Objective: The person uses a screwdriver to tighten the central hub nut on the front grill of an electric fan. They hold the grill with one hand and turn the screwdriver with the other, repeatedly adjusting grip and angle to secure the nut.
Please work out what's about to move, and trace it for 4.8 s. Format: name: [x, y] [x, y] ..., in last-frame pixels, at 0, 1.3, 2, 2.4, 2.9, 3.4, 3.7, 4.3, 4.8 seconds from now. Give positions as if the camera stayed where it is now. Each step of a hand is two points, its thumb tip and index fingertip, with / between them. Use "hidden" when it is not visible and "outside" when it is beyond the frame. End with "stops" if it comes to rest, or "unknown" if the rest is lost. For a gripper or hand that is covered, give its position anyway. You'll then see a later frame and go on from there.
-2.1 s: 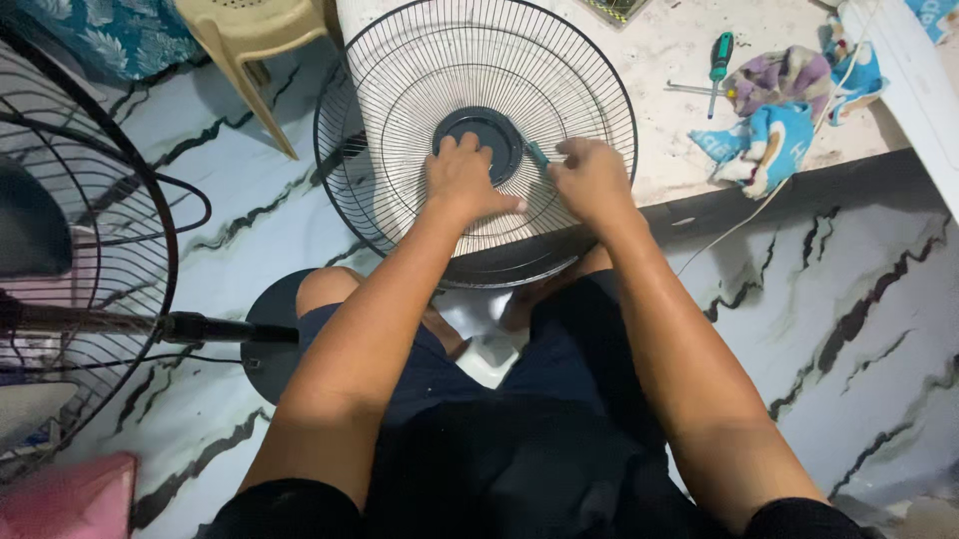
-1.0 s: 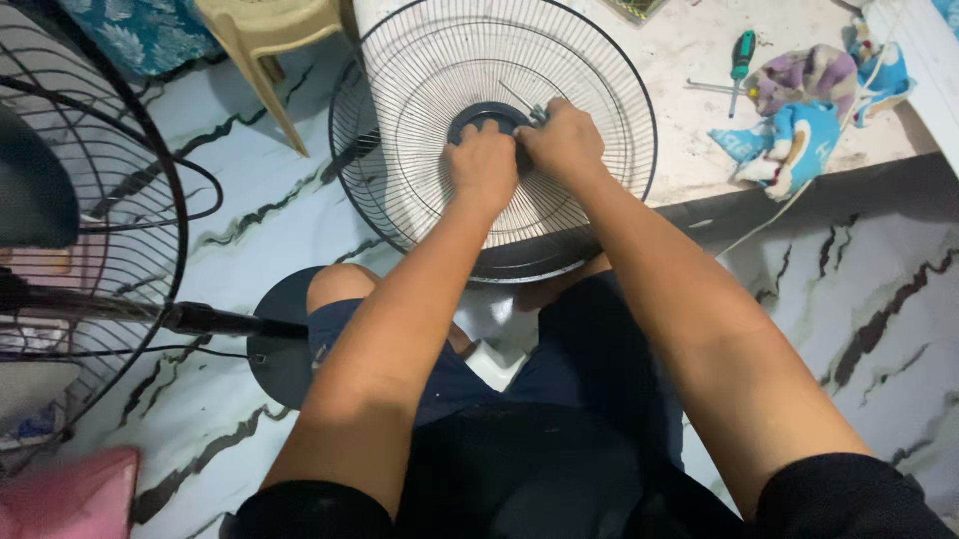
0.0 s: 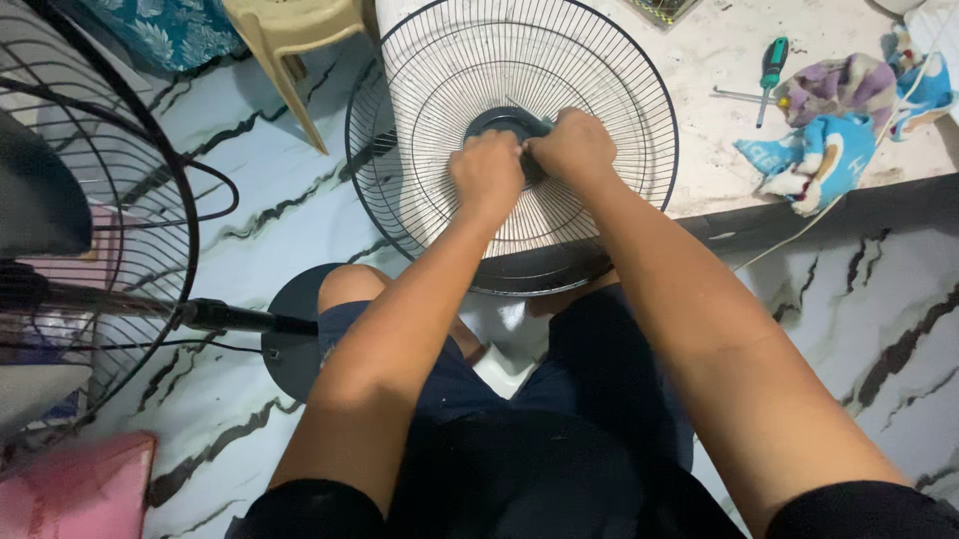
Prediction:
screwdriver with dark green handle: [538, 126] [539, 125] [538, 120] [537, 122] [538, 120] [540, 122] [540, 120] [520, 108] [520, 85]
left hand: [518, 148]/[512, 149] [465, 127]/[470, 126] [466, 126]/[468, 127] [465, 132]/[468, 131] [471, 128]/[471, 127] [473, 124]/[470, 129] [475, 126]/[470, 129] [474, 127]/[470, 129] [467, 128]/[470, 127]
right hand: [528, 146]/[561, 134] [527, 150]/[559, 140] [527, 146]/[556, 140] [528, 147]/[557, 139] [528, 146]/[557, 137] [529, 147]/[559, 138] [529, 145]/[558, 134] [528, 114]/[528, 117] [527, 104]/[516, 75]

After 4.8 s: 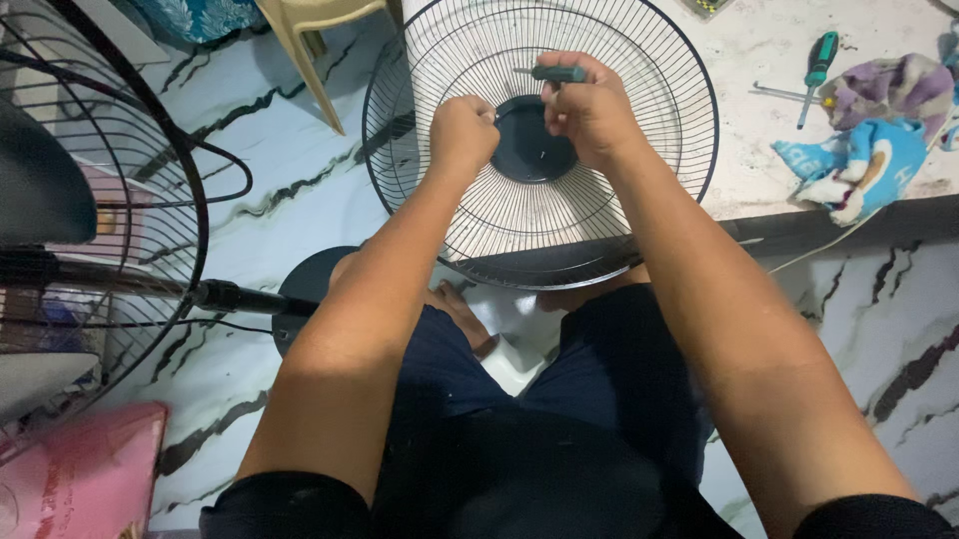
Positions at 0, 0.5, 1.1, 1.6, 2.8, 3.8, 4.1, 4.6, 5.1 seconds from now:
screwdriver with dark green handle: [550, 72] [547, 76] [541, 81] [519, 77] [495, 104] stops
left hand: [490, 115]/[493, 114] [491, 120]/[492, 116] [492, 118]/[495, 116] [490, 121]/[493, 117] [496, 135]/[490, 128] stops
right hand: [556, 92]/[546, 62] [554, 67]/[546, 65] [543, 77]/[535, 76] [509, 79]/[520, 77] [488, 59]/[476, 19] [488, 70]/[509, 67] [490, 69]/[483, 38] [471, 73]/[485, 63] [484, 61]/[487, 45]

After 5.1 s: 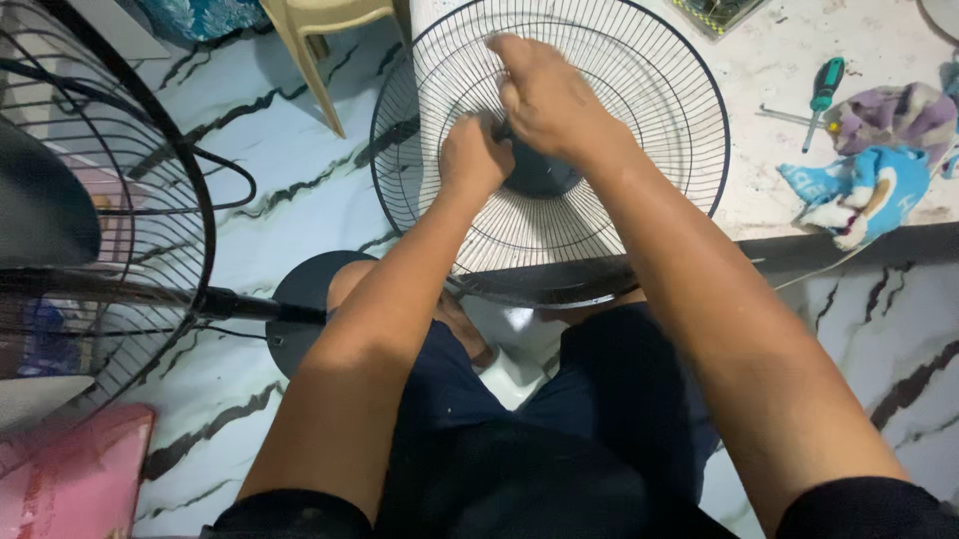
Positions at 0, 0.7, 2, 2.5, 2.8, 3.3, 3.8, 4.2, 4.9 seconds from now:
screwdriver with dark green handle: [505, 120] [503, 113] [501, 125] [494, 103] [489, 89] [543, 84] [563, 112] stops
right hand: [497, 73]/[500, 57] [482, 86]/[504, 74] [487, 76]/[499, 56] [474, 87]/[480, 73] [463, 88]/[485, 75] [552, 49]/[558, 42] [609, 89]/[595, 97] [605, 95]/[596, 105] [600, 95]/[591, 102]

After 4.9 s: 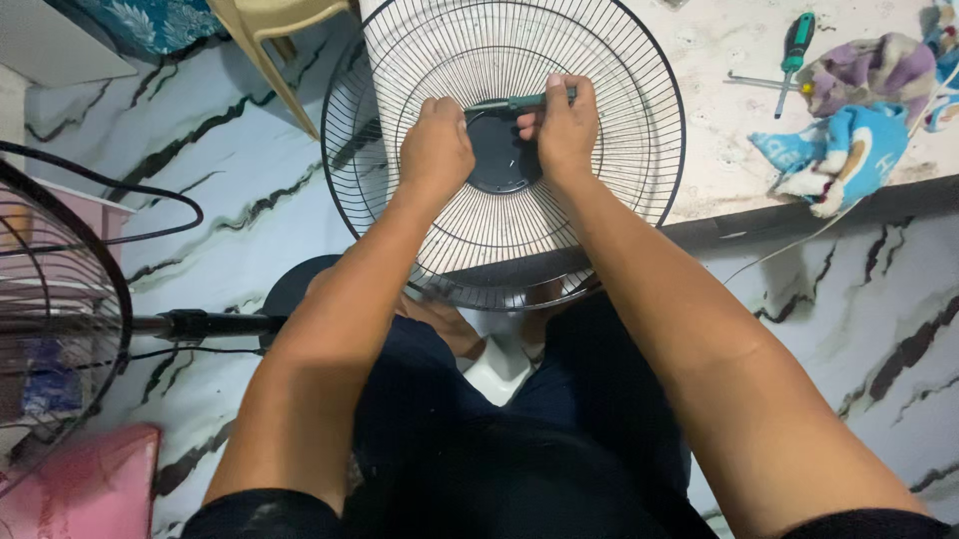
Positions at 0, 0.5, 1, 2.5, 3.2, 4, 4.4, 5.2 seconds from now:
left hand: [462, 125]/[457, 122] [444, 130]/[456, 121] [444, 138]/[454, 121] [465, 127]/[453, 127] [464, 122]/[454, 122] [464, 124]/[450, 124] [464, 123]/[450, 124] [448, 123]/[455, 120]

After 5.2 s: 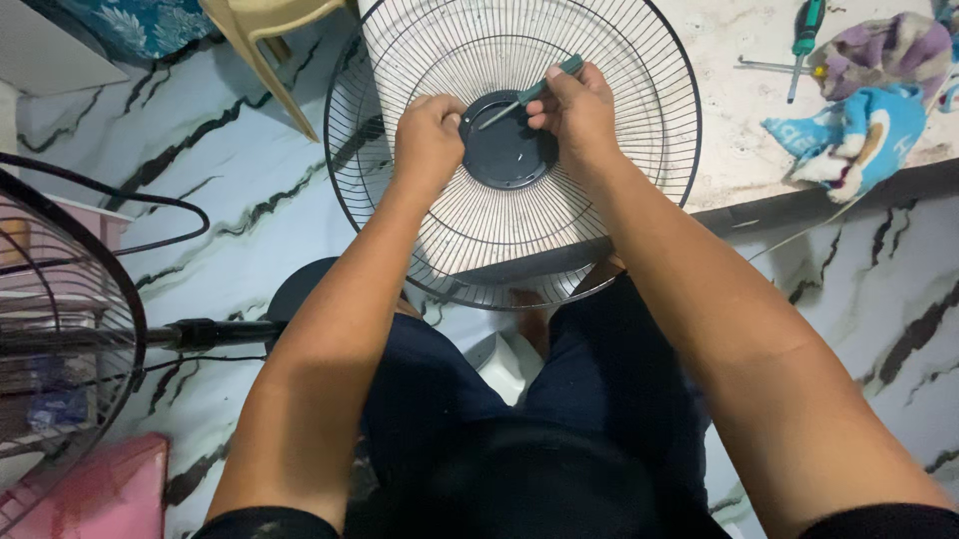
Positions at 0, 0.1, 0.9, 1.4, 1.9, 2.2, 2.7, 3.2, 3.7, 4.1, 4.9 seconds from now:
screwdriver with dark green handle: [532, 91] [530, 91] [535, 89] [538, 90] [535, 89] [537, 64] [497, 83] [497, 84] [486, 95] [483, 91] [549, 102]
left hand: [454, 116]/[461, 113] [460, 120]/[464, 113] [470, 126]/[466, 108] [470, 118]/[469, 100] [472, 138]/[461, 114] [471, 138]/[462, 116] [470, 138]/[463, 119] [469, 140]/[462, 118] [470, 140]/[464, 122] [470, 140]/[463, 121] [470, 121]/[461, 122]
right hand: [555, 69]/[552, 72] [555, 69]/[551, 73] [556, 68]/[555, 74] [561, 70]/[560, 75] [561, 70]/[558, 75] [558, 43]/[566, 41] [501, 72]/[510, 61] [499, 75]/[507, 66] [491, 96]/[489, 62] [480, 81]/[472, 22] [570, 61]/[575, 34]

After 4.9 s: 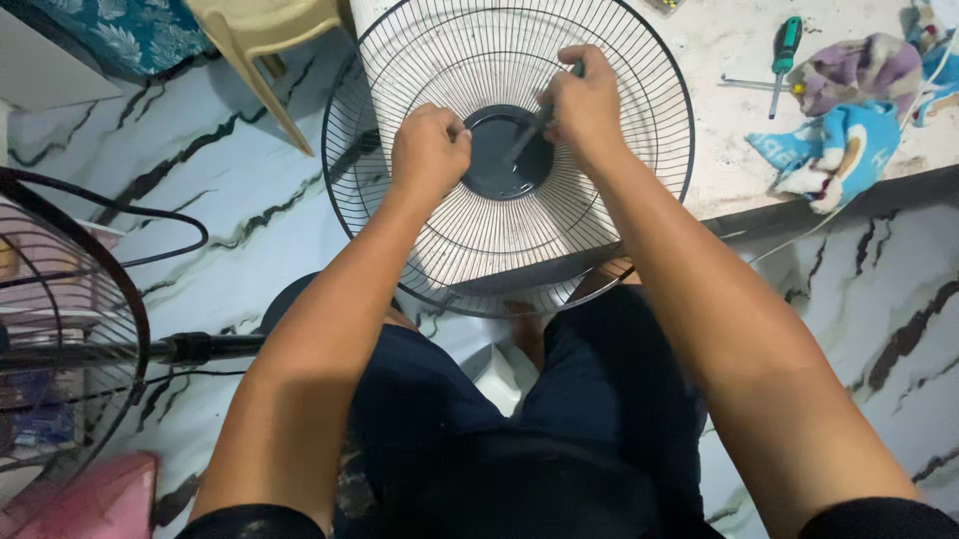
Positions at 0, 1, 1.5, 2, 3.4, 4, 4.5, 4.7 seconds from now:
screwdriver with dark green handle: [542, 115] [643, 132] [628, 159] [619, 164] [526, 127] [510, 138] [512, 153] [507, 137]
right hand: [562, 76]/[567, 51] [680, 60]/[707, 14] [663, 70]/[700, 17] [657, 79]/[683, 38] [520, 131]/[534, 96] [507, 147]/[501, 130] [520, 164]/[507, 142] [514, 149]/[505, 130]

